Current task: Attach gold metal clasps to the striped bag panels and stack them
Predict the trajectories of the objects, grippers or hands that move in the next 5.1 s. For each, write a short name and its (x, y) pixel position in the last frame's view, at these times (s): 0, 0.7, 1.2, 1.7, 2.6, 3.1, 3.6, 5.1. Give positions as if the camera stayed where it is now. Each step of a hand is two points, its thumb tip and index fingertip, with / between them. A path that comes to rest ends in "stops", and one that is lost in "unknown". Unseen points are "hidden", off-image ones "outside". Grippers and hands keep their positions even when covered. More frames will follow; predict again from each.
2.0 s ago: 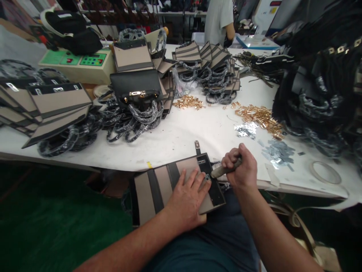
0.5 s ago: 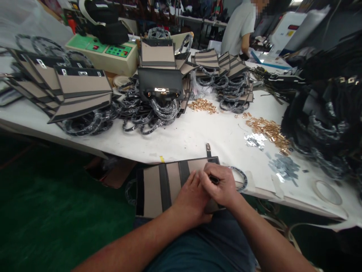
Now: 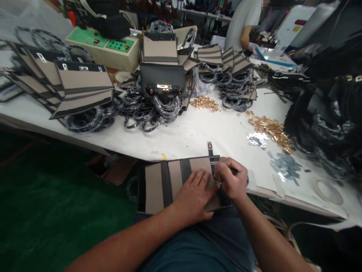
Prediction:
black and taupe striped bag panel with handles: (180, 185) (184, 191) hidden outside (239, 193) (242, 196) (246, 198) (243, 201)
hand tool with tape-wrapped handle: (226, 174) (225, 238) (269, 254) outside (220, 153) (228, 152) (248, 152) (219, 165)
left hand: (214, 217)/(219, 186) (204, 177)/(208, 154) unknown
right hand: (228, 161)/(229, 177) (227, 206)/(219, 212) unknown

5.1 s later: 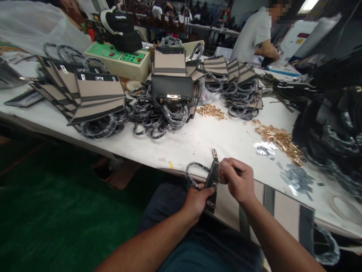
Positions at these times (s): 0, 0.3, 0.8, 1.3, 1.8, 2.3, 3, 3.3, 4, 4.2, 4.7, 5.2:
black and taupe striped bag panel with handles: (255, 212) (258, 212) (261, 208) (258, 208) (254, 200) (252, 202) (252, 202) (252, 203) (252, 211) (252, 211) (253, 210) (256, 212)
hand tool with tape-wrapped handle: (231, 174) (235, 182) (248, 185) (246, 183) (245, 182) (245, 179) (292, 181) (292, 181) (234, 165) (234, 165) (232, 165) (231, 164)
small silver backing plate: hidden hidden hidden hidden hidden hidden hidden (294, 167) (217, 164) stops
left hand: (216, 188)/(216, 190) (217, 188)/(217, 190) (207, 189)/(204, 187) (215, 179)/(220, 162) (215, 176)/(219, 162) (216, 176)/(219, 163) (215, 178)/(219, 161) (215, 180)/(218, 162) (215, 176)/(218, 163) (215, 176)/(218, 163) (214, 169)/(215, 159) (217, 164)/(214, 164)
right hand: (223, 160)/(227, 178) (230, 170)/(232, 186) (226, 171)/(222, 167) (225, 167)/(224, 169) (222, 173)/(220, 170) (220, 173)/(219, 169) (290, 169)/(289, 173) (294, 168)/(292, 171) (221, 164)/(219, 166) (221, 164)/(218, 166) (223, 166)/(220, 166) (223, 166)/(221, 167)

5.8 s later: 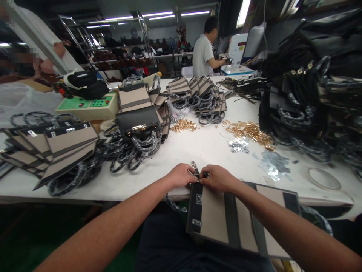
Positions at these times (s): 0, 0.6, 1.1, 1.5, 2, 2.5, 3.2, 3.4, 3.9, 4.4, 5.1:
black and taupe striped bag panel with handles: (244, 219) (245, 218) (245, 219) (244, 215) (240, 213) (238, 211) (234, 209) (234, 214) stops
hand tool with tape-wrapped handle: (209, 176) (209, 180) (209, 179) (209, 178) (210, 173) (199, 163) (199, 167) (202, 169) (197, 168) (200, 166) (218, 174)
right hand: (202, 181)/(202, 182) (203, 183)/(200, 182) (202, 183)/(201, 180) (202, 178)/(201, 176) (221, 153)/(222, 167) (190, 156)/(196, 169) (198, 156)/(204, 169) (194, 157)/(202, 170) (186, 162)/(194, 175) (191, 157)/(198, 169) (205, 166)/(213, 181)

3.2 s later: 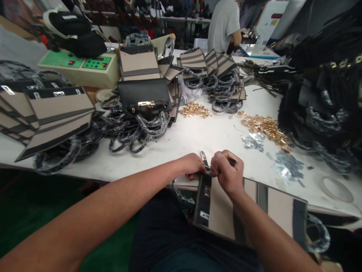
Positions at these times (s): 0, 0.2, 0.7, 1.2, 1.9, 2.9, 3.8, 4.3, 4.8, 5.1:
black and taupe striped bag panel with handles: (249, 214) (250, 220) (250, 219) (251, 220) (251, 219) outside outside outside outside (240, 262)
hand tool with tape-wrapped handle: (223, 165) (226, 168) (217, 165) (225, 164) (244, 177) outside outside outside outside (261, 244)
left hand: (207, 175)/(203, 174) (206, 176)/(203, 175) (207, 175)/(202, 175) (207, 172)/(203, 175) (210, 177)/(204, 179) outside outside outside outside (230, 241)/(228, 244)
right hand: (224, 152)/(228, 169) (218, 152)/(224, 169) (205, 157)/(211, 172) (214, 152)/(220, 168) (230, 165)/(235, 184) outside outside outside outside (254, 250)/(252, 247)

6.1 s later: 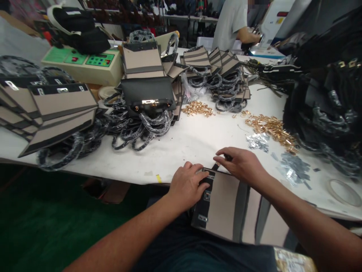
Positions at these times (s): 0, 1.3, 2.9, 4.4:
black and taupe striped bag panel with handles: (252, 214) (242, 226) hidden (202, 225)
hand tool with tape-wrapped handle: (229, 159) (210, 176) hidden (307, 223)
right hand: (216, 158)/(218, 158) (199, 163)/(209, 181) unknown

